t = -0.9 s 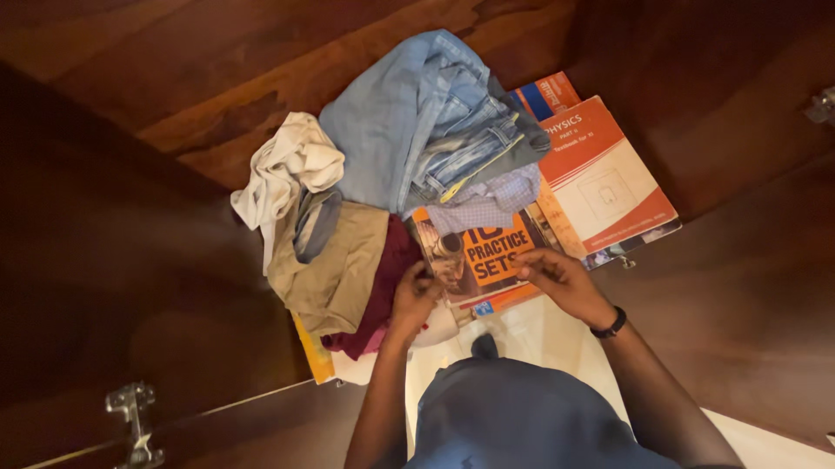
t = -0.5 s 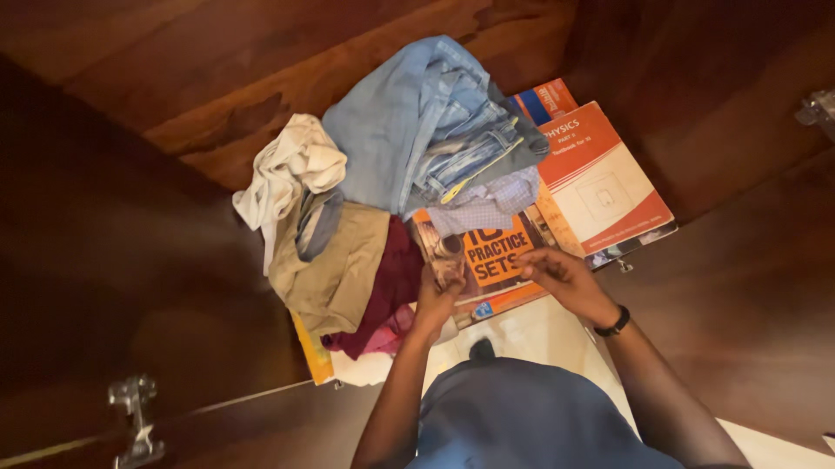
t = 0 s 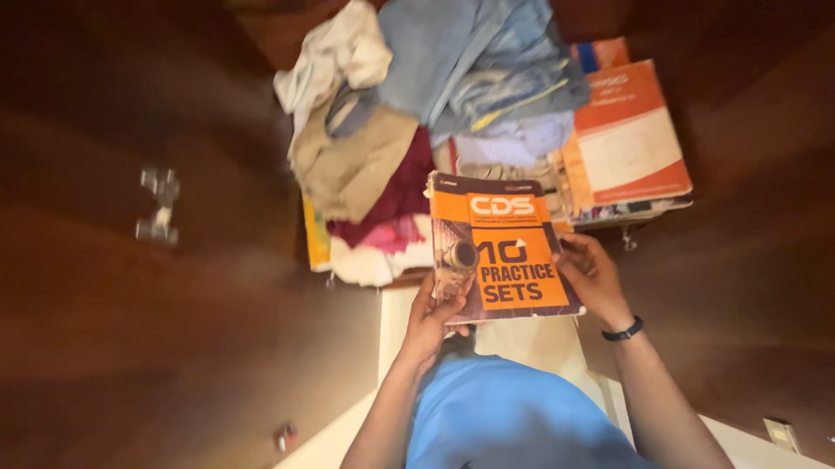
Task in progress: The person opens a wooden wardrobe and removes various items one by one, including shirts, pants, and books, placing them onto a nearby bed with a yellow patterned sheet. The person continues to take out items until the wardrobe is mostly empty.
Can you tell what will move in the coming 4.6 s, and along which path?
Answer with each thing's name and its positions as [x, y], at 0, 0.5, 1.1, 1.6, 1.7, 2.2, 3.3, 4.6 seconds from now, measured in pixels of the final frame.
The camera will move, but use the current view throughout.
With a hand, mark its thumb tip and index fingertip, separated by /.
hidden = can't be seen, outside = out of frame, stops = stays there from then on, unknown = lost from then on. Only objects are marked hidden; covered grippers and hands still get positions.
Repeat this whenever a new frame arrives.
orange CDS 10 Practice Sets book: [504, 248] [475, 392] outside outside outside outside outside outside
left hand: [460, 298]/[449, 264] [453, 429]/[437, 390] outside outside outside outside outside outside
right hand: [555, 258]/[560, 237] [530, 372]/[520, 346] outside outside outside outside outside outside

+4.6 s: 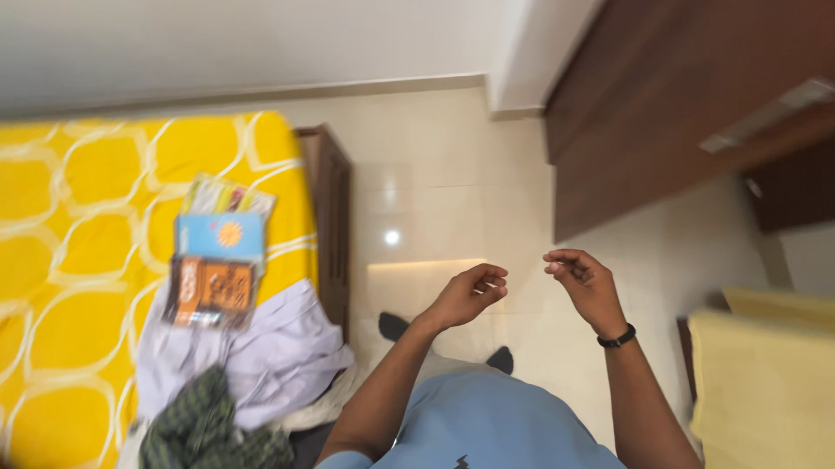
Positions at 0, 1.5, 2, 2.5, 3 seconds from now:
left hand: [504, 290]/[503, 276] outside outside outside outside
right hand: [554, 267]/[550, 257] outside outside outside outside

